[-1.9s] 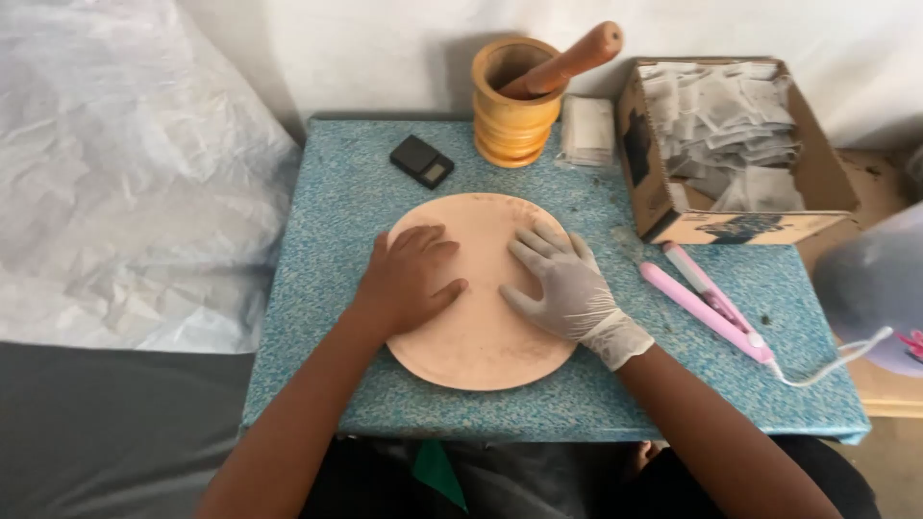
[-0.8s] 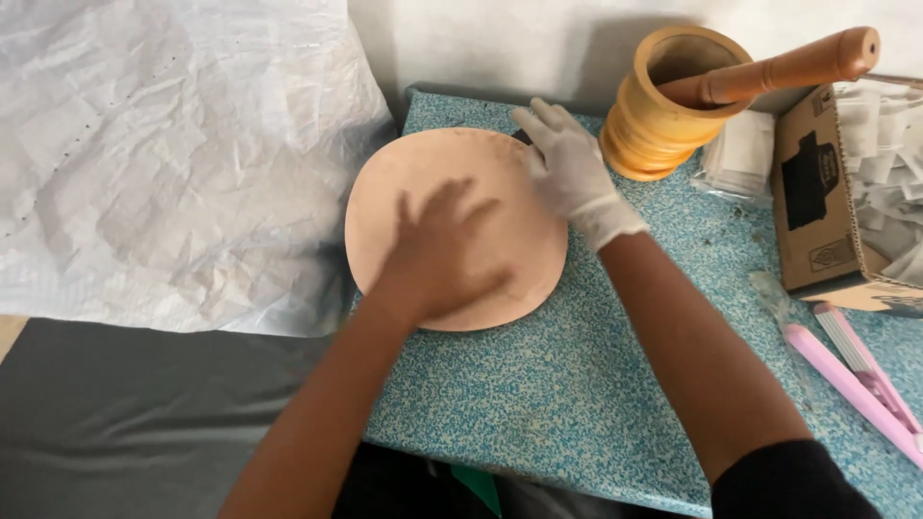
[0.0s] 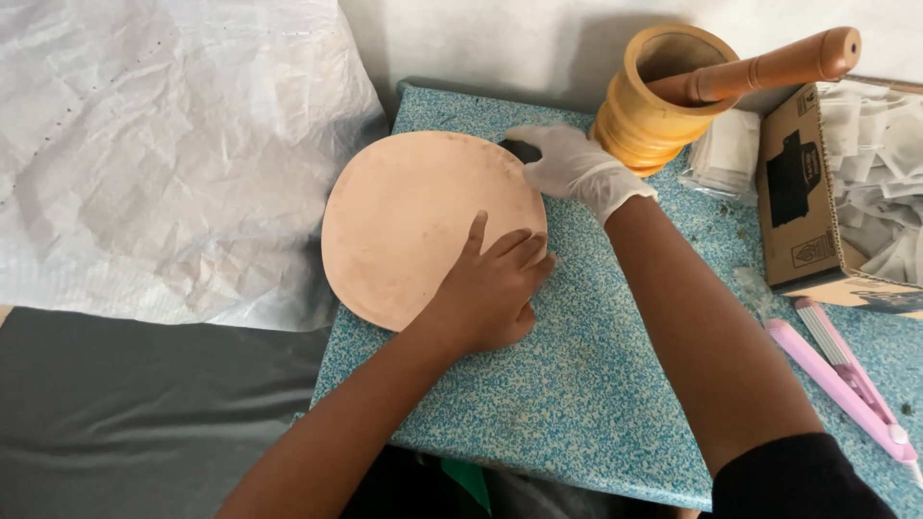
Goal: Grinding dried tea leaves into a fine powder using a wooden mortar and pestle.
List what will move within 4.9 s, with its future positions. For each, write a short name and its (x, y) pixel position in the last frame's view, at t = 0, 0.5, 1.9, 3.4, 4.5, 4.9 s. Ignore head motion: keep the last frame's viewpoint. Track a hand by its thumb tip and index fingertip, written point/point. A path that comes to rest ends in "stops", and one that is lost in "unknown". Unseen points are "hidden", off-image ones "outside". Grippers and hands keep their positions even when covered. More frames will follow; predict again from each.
peach-colored plate: (433, 234) (435, 236) (458, 195) stops
small black digital scale: (524, 151) (560, 232) (666, 293) (720, 318) (733, 327) (802, 342)
pink flat iron sealer: (842, 378) (842, 378) (842, 378) (842, 378) (842, 378) (911, 370)
left hand: (521, 304)/(553, 260) (528, 310)/(555, 271) (674, 342)/(683, 263) (497, 190)/(470, 170) (741, 376)/(745, 296) (799, 391)/(808, 325)
right hand: (529, 162)/(505, 131) (525, 192)/(542, 191) (661, 269)/(651, 246) (493, 176)/(488, 166) (798, 336)/(830, 304) (804, 365)/(812, 314)

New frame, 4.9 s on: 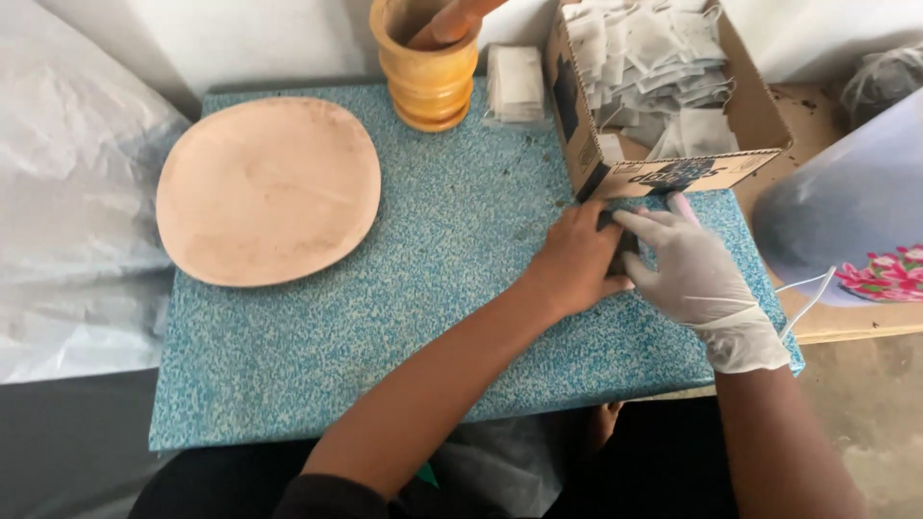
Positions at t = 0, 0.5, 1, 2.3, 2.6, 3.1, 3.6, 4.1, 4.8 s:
pink flat iron sealer: (687, 238) (692, 263) stops
yellow wooden mortar: (427, 61) (427, 61) (427, 61) (451, 138) (471, 201) (489, 239) (463, 230) stops
brown wooden pestle: (457, 19) (457, 19) (457, 19) (504, 88) (528, 156) (561, 130) (417, 147) (245, 177) (263, 182)
left hand: (628, 286)/(622, 227) (506, 260)/(496, 209) (349, 258)/(335, 217) (466, 178)/(434, 134) (484, 240)/(448, 213) (523, 235)/(488, 161) (379, 189)/(360, 140) (253, 176)/(206, 156) (380, 162)/(373, 121)
right hand: (623, 261)/(618, 216) (487, 237)/(477, 188) (343, 225)/(354, 192) (446, 145)/(467, 80) (469, 211)/(491, 142) (550, 111)/(577, 40) (458, 147)/(486, 94) (277, 193)/(290, 183) (396, 177)/(387, 121)

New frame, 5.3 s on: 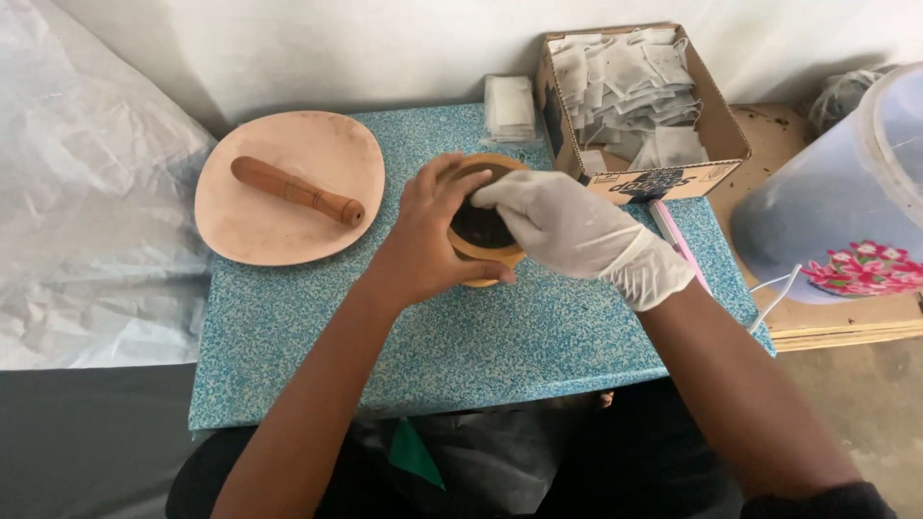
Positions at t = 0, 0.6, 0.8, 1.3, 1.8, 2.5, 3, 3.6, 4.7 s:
yellow wooden mortar: (485, 221) (487, 234) (486, 235) (485, 236) (483, 232) (482, 234) (482, 240) (519, 241) (519, 241)
left hand: (517, 280)/(489, 174) (520, 290)/(454, 165) (519, 297)/(440, 179) (523, 287)/(443, 205) (522, 282)/(441, 199) (524, 282)/(450, 182) (511, 294)/(454, 186) (549, 180)/(581, 87) (902, 163)/(903, 158)
right hand: (502, 206)/(472, 203) (483, 211)/(465, 210) (493, 215)/(475, 212) (458, 226)/(425, 208) (441, 204)/(421, 190) (436, 198)/(432, 190) (437, 205)/(442, 201) (552, 157)/(562, 143) (789, 238)/(798, 189)

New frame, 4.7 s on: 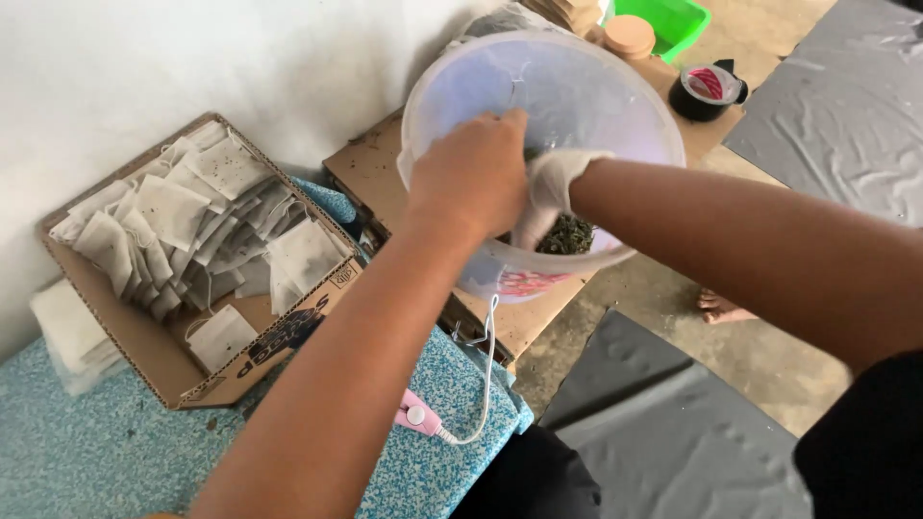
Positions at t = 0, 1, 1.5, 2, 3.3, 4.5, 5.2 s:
handful of dried tea leaves: hidden hidden (549, 215) (555, 219) (340, 106) outside outside
left hand: (511, 163)/(516, 148) (518, 171)/(522, 128) (503, 149)/(514, 92) (503, 131)/(516, 56) (177, 102)/(261, 43) outside outside
right hand: (497, 250)/(489, 177) (541, 245)/(543, 207) (542, 251)/(545, 228) (519, 176)/(521, 169) (330, 66)/(311, 55) outside outside

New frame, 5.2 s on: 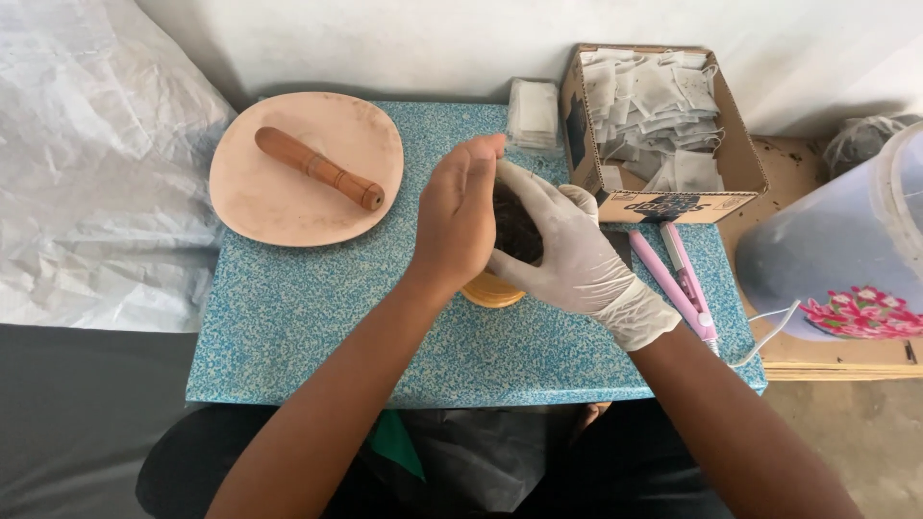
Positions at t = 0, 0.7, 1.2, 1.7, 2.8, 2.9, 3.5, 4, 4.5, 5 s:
thin dried tea stem: hidden hidden hidden (484, 175) (520, 186) (527, 183) (499, 192) (508, 192) (516, 176) (527, 137)
left hand: (481, 148)/(505, 136) (490, 156)/(510, 129) (486, 193)/(519, 151) (470, 166)/(509, 115) (476, 216)/(501, 189) (473, 214)/(494, 196) (475, 223)/(463, 218) (482, 191)/(480, 199) (456, 197)/(456, 203) (503, 158)/(501, 159)
right hand: (478, 260)/(493, 160) (514, 214)/(493, 181) (494, 237)/(486, 238) (479, 229)/(498, 202) (550, 171)/(547, 173) (552, 169)/(552, 175) (510, 204)/(507, 208) (518, 192)/(516, 187) (544, 172)/(539, 173) (512, 162)/(518, 150)

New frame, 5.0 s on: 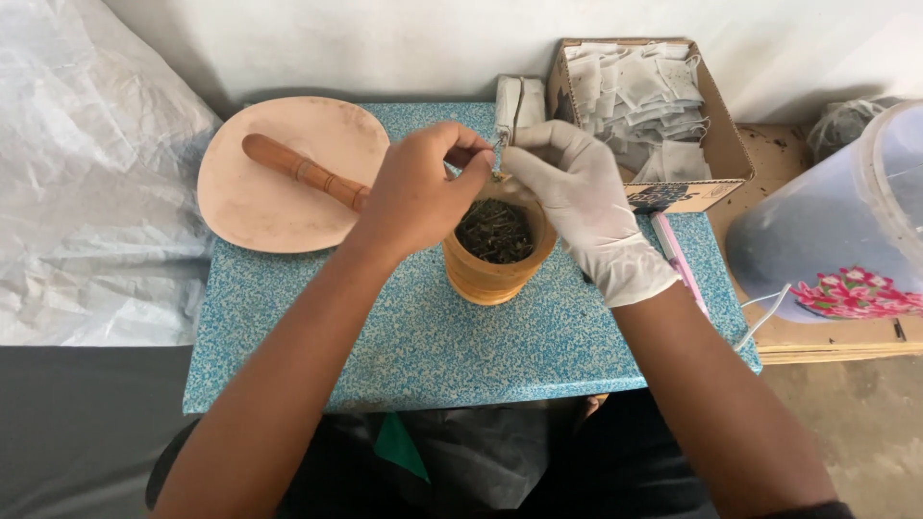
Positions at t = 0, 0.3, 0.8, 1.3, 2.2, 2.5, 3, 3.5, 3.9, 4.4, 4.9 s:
thin dried tea stem: (512, 133) (528, 138) (494, 174) (485, 214) hidden hidden hidden hidden hidden hidden hidden
left hand: (490, 155)/(487, 155) (494, 170)/(503, 159) (456, 161)/(469, 145) (485, 226)/(480, 225) (464, 220)/(465, 229) (470, 204)/(479, 205) (488, 213)/(501, 182) (658, 189)/(685, 136) (887, 231)/outside (890, 259)/(907, 228) (885, 260)/(896, 230)
right hand: (498, 158)/(504, 146) (495, 159)/(506, 151) (483, 181)/(486, 167) (498, 222)/(488, 221) (495, 244)/(497, 255) (505, 206)/(488, 202) (489, 220)/(490, 218) (666, 183)/(691, 186) (892, 196)/(879, 214) (880, 211)/(868, 220) (831, 272)/(823, 269)

